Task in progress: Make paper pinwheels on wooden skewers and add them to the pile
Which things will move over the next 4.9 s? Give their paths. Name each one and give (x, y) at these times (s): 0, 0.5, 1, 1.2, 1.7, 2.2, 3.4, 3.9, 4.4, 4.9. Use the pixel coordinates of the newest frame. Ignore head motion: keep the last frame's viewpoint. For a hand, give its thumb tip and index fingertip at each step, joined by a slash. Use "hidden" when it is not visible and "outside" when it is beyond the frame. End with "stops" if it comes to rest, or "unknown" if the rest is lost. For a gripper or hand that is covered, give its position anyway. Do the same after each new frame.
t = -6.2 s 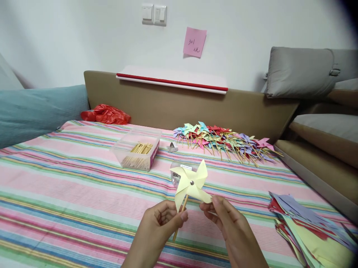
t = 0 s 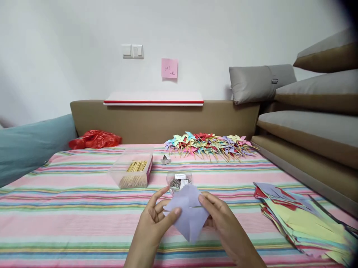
purple paper square: (189, 211) (188, 210) (188, 209) (186, 204) (189, 206) (189, 208) (184, 198) (191, 212) (177, 200) (178, 198)
left hand: (180, 204)/(172, 186) (185, 207)/(184, 204) (185, 204)/(189, 200) (184, 199)/(188, 194) (188, 203)/(194, 206) (190, 207)/(191, 222) (184, 203)/(188, 199) (191, 211)/(194, 212) (177, 196)/(181, 195) (176, 197)/(177, 190)
right hand: (198, 194)/(191, 197) (196, 198)/(197, 185) (196, 200)/(198, 183) (194, 200)/(200, 183) (198, 198)/(202, 182) (196, 197)/(199, 184) (204, 194)/(203, 187) (198, 202)/(196, 195) (187, 224)/(184, 201) (193, 210)/(185, 213)

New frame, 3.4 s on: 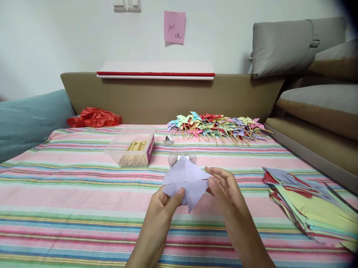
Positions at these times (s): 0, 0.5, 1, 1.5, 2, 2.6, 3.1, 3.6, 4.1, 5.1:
purple paper square: (186, 182) (193, 197) (177, 183) (178, 181) (180, 181) (229, 163) (313, 174) hidden hidden hidden
purple paper sheets: (286, 178) (286, 178) (286, 178) (286, 178) (286, 178) (286, 178) (286, 178) (288, 171) (293, 173) (285, 172)
left hand: (186, 187)/(190, 183) (193, 196)/(196, 196) (178, 179)/(182, 178) (176, 181)/(177, 173) (179, 181)/(183, 179) (181, 175)/(185, 173) (190, 179)/(196, 183) (197, 183)/(197, 185) (200, 184)/(200, 187) (195, 182)/(196, 185)
right hand: (210, 178)/(209, 171) (201, 186)/(200, 179) (188, 208)/(186, 184) (195, 195)/(186, 198) (200, 191)/(191, 195) (249, 162)/(246, 159) (322, 168)/(323, 166) (291, 179)/(286, 169) (295, 185)/(288, 170) (286, 178)/(280, 172)

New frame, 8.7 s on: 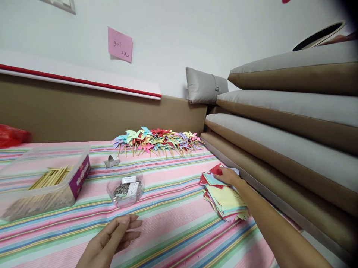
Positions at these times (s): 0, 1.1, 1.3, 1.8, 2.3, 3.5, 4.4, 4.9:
red paper square: (217, 171) (146, 184) (131, 197) (116, 228) (117, 215) (133, 226) (127, 223) (135, 220)
right hand: (216, 174)/(217, 171) (157, 185)/(153, 177) (138, 213)/(127, 207) (136, 234)/(121, 247) (143, 213)/(150, 196) (156, 210)/(152, 193) (141, 232)/(133, 236) (143, 223)/(144, 225)

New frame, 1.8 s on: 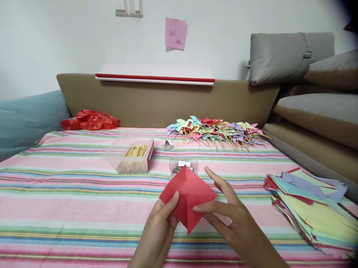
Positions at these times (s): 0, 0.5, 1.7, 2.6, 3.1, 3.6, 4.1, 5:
red paper square: (187, 197) (187, 187) (202, 201) (196, 196) (202, 196) (201, 196) (199, 196) (212, 200)
left hand: (179, 188)/(184, 181) (179, 185)/(185, 175) (200, 199)/(204, 199) (193, 196)/(197, 196) (200, 197)/(205, 192) (206, 202)/(205, 200) (201, 200)/(200, 208) (201, 201)/(196, 184)
right hand: (205, 209)/(193, 213) (210, 193)/(210, 179) (224, 193)/(217, 176) (210, 209)/(202, 209) (210, 201)/(209, 203) (210, 202)/(211, 197) (217, 195)/(216, 181) (214, 200)/(206, 197)

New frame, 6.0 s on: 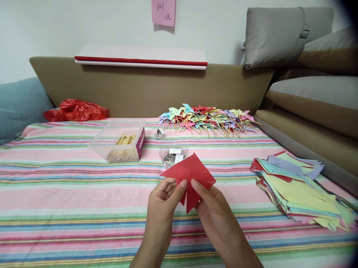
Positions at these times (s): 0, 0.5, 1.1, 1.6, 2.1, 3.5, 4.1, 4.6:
red paper square: (190, 179) (178, 178) (176, 177) (178, 178) (178, 180) (188, 191) (184, 186) (188, 185)
left hand: (187, 181)/(181, 184) (176, 177)/(173, 179) (174, 176)/(168, 183) (174, 176)/(172, 184) (174, 176)/(174, 185) (186, 180)/(188, 188) (184, 180)/(186, 183) (187, 183)/(185, 189)
right hand: (194, 179)/(188, 178) (200, 178)/(197, 169) (186, 198)/(182, 202) (190, 194)/(179, 189) (190, 193)/(180, 196) (195, 182)/(192, 187) (190, 187)/(187, 190) (194, 182)/(190, 186)

